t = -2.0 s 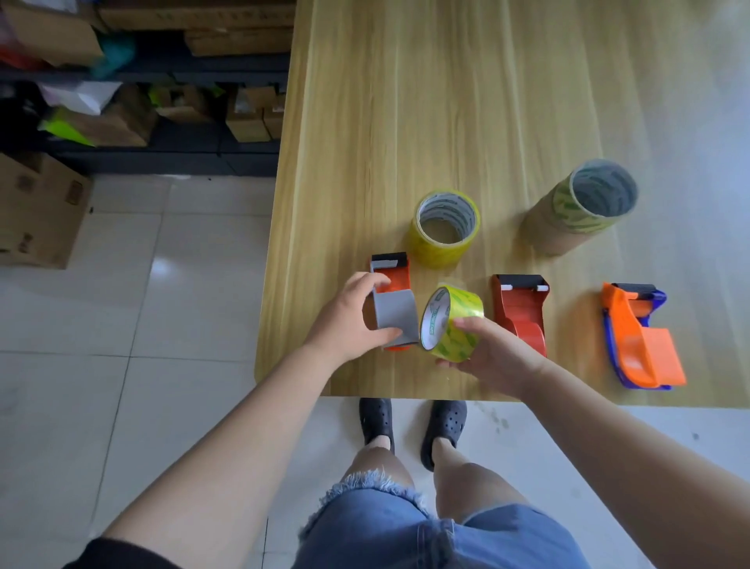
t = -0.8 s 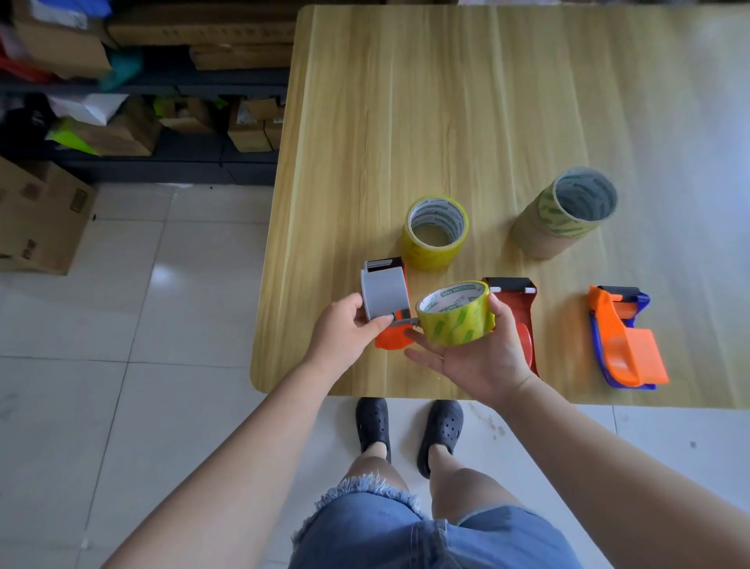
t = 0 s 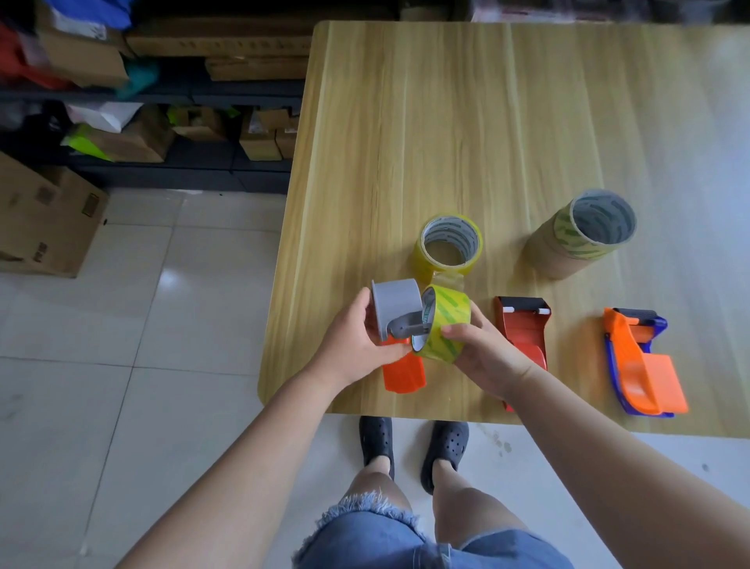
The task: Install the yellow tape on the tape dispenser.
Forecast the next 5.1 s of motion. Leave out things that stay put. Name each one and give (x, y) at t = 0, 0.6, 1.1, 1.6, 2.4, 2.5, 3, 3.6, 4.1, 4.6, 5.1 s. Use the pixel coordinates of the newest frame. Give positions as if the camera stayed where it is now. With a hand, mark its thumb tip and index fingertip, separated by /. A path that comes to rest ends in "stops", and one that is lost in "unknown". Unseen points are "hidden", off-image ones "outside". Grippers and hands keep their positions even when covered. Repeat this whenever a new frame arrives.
red tape dispenser: (524, 334) (524, 334) (524, 334) (524, 334) (524, 334) (524, 334) (524, 334) (524, 334) (524, 334) (542, 359) (554, 358)
yellow tape roll: (443, 323) (434, 320) (422, 310) (402, 337) (400, 353) stops
yellow tape roll: (450, 243) (450, 243) (450, 243) (450, 243) (450, 243) (450, 243) (444, 241) (462, 237) (586, 304) (591, 360) (572, 346)
left hand: (414, 344)/(394, 307) (405, 343)/(376, 279) (399, 328)/(381, 273) (396, 337)/(379, 301) (399, 321)/(384, 323) (399, 322)/(383, 324) (410, 272)/(401, 258) (436, 237)/(432, 224) (541, 313)/(540, 307) (531, 363)/(538, 368) (551, 328)/(562, 339)
right hand: (438, 336)/(425, 299) (424, 336)/(422, 295) (416, 327)/(409, 286) (393, 365)/(398, 310) (386, 349)/(396, 341) (385, 350)/(399, 330) (423, 269)/(470, 201) (436, 264)/(499, 205) (590, 322)/(580, 275) (592, 369)/(577, 338) (572, 353)/(559, 331)

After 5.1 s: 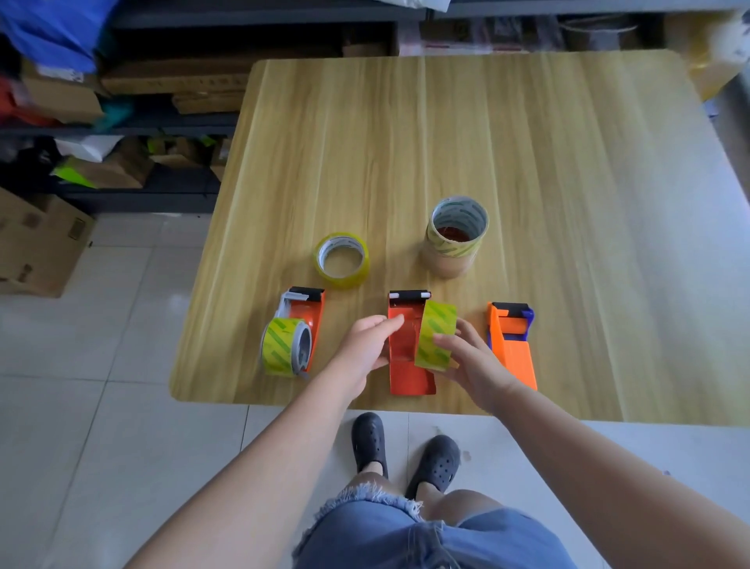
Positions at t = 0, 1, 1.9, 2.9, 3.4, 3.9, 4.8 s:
yellow tape roll: (435, 334) (412, 357) stops
yellow tape roll: (341, 259) (341, 259) (341, 256) (519, 298) (577, 341) (572, 350) (526, 362)
left hand: (404, 316)/(411, 326) (409, 352)/(406, 352) (327, 255)/(320, 252) (513, 273)/(512, 284) (524, 380)/(506, 368) (528, 372)/(521, 345) (502, 369)/(514, 357)
right hand: (429, 340)/(430, 322) (405, 367)/(425, 321) (324, 281)/(368, 232) (507, 311)/(523, 271) (588, 357)/(567, 315) (581, 364)/(557, 327) (538, 379)/(516, 334)

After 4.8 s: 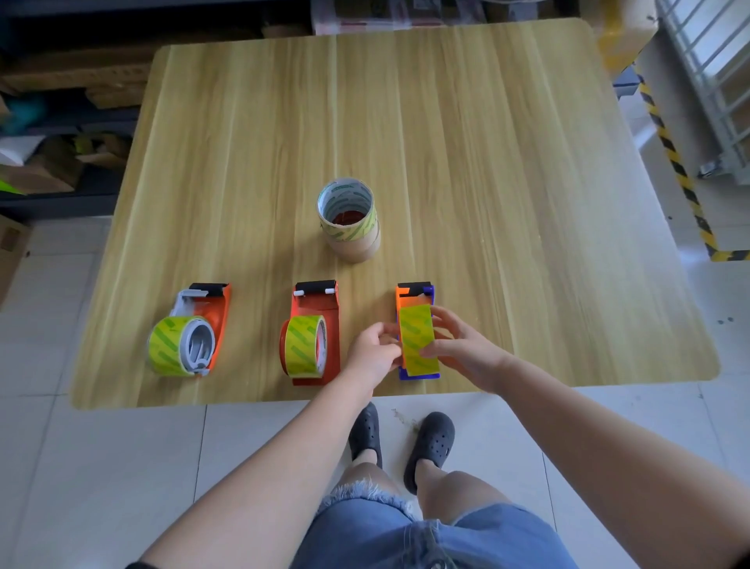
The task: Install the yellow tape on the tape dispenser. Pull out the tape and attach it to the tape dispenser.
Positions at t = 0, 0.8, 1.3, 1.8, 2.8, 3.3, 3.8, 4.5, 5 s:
yellow tape roll: (182, 346) (182, 346) (182, 346) (180, 342) (176, 331) (185, 347) (189, 350) (184, 354) (167, 346)
left hand: (398, 348)/(406, 336) (314, 303)/(317, 293) (161, 314)/(151, 304) (199, 333)/(199, 337) (190, 340)/(183, 332) (197, 366)/(182, 358) (197, 366)/(197, 356) (195, 374)/(182, 362) (168, 372)/(167, 355)
right hand: (419, 356)/(413, 312) (368, 305)/(366, 282) (208, 305)/(222, 313) (189, 302)/(202, 315) (224, 297)/(217, 304) (232, 321)/(228, 324) (235, 319)/(224, 324) (246, 323)/(256, 332) (229, 300)/(240, 310)

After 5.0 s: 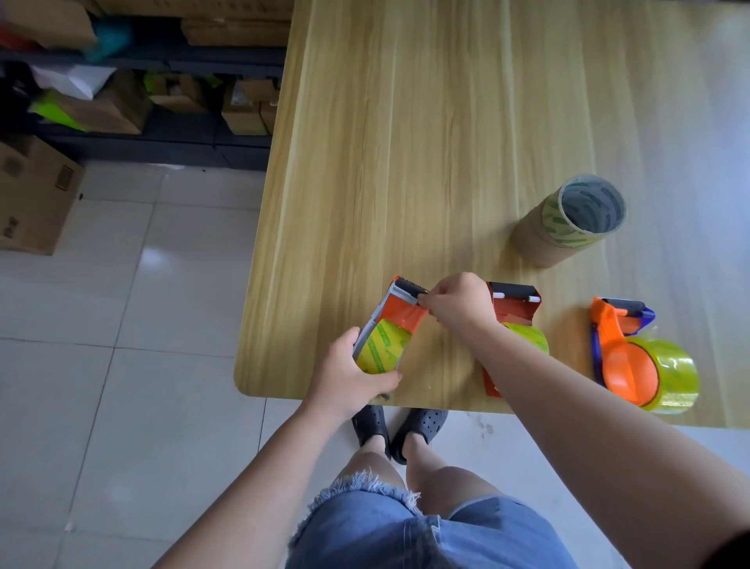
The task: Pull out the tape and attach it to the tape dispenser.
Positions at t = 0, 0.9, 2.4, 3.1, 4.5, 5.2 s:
orange and gray tape dispenser: (391, 323) (380, 296) (377, 103) (373, 84) (382, 304) (382, 351)
yellow tape roll: (382, 347) (337, 320) (269, 175) (278, 175) (358, 359) (374, 382)
left hand: (398, 379)/(379, 356) (364, 374)/(348, 316) (310, 202)/(301, 143) (299, 167)/(293, 133) (380, 314)/(373, 313) (391, 361)/(386, 361)
right hand: (426, 298)/(431, 309) (500, 174)/(502, 183) (419, 247)/(428, 245) (487, 231)/(438, 235) (396, 395)/(402, 401) (378, 443)/(385, 463)

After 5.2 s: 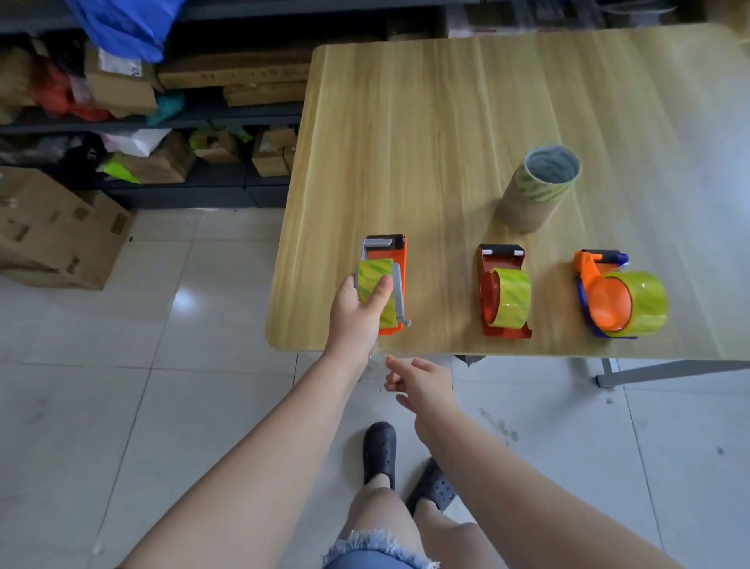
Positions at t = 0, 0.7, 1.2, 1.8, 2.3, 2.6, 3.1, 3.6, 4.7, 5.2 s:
orange and gray tape dispenser: (386, 279) (372, 296) (374, 297) (371, 298) (386, 278) stops
red tape dispenser: (503, 290) (503, 290) (503, 290) (503, 290) (503, 290) (501, 291) (500, 293) (501, 293) (512, 251) (520, 244)
yellow tape roll: (379, 293) (368, 307) (370, 310) stops
yellow tape roll: (509, 298) (509, 298) (509, 298) (509, 298) (509, 298) (504, 299) (503, 301) (499, 295) (509, 252) (515, 260)
left hand: (390, 271)/(386, 274) (379, 293)/(376, 297) (384, 301)/(382, 295) (378, 294)/(352, 291) (473, 278)/(457, 269) (533, 296)/(478, 284) (541, 301)/(517, 292) (531, 304)/(519, 295) (547, 264)/(525, 244) (548, 290)/(538, 275)
right hand: (387, 360)/(393, 371) (376, 366)/(383, 374) (375, 373)/(377, 379) (416, 357)/(407, 358) (498, 310)/(508, 311) (543, 272)/(548, 269) (501, 266)/(508, 276) (514, 267)/(509, 277) (526, 204)/(543, 199) (546, 190)/(550, 201)

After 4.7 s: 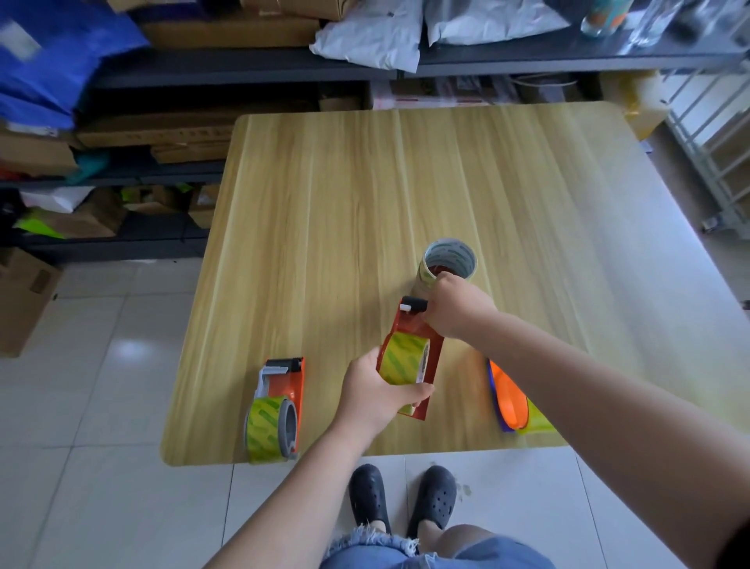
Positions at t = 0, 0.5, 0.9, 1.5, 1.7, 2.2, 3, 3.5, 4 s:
red tape dispenser: (411, 355) (415, 352) (418, 370) (387, 403) (358, 440) (317, 385) (312, 322) (307, 322) (321, 366)
yellow tape roll: (404, 361) (407, 374) (392, 390) (336, 421) (289, 458) (223, 412) (245, 331) (232, 325) (258, 365)
left hand: (432, 385)/(414, 361) (432, 417)/(420, 403) (420, 433)/(403, 425) (365, 480)/(341, 472) (308, 521)/(280, 501) (185, 434)/(225, 415) (259, 299)/(257, 344) (224, 279)/(230, 321) (256, 314)/(272, 351)
right hand: (421, 308)/(438, 302) (439, 293)/(443, 306) (457, 261)/(460, 278) (485, 240)/(489, 257) (497, 242)/(500, 255) (452, 322)/(461, 318) (418, 354)/(420, 359) (409, 373)/(412, 365) (382, 425)/(386, 429)

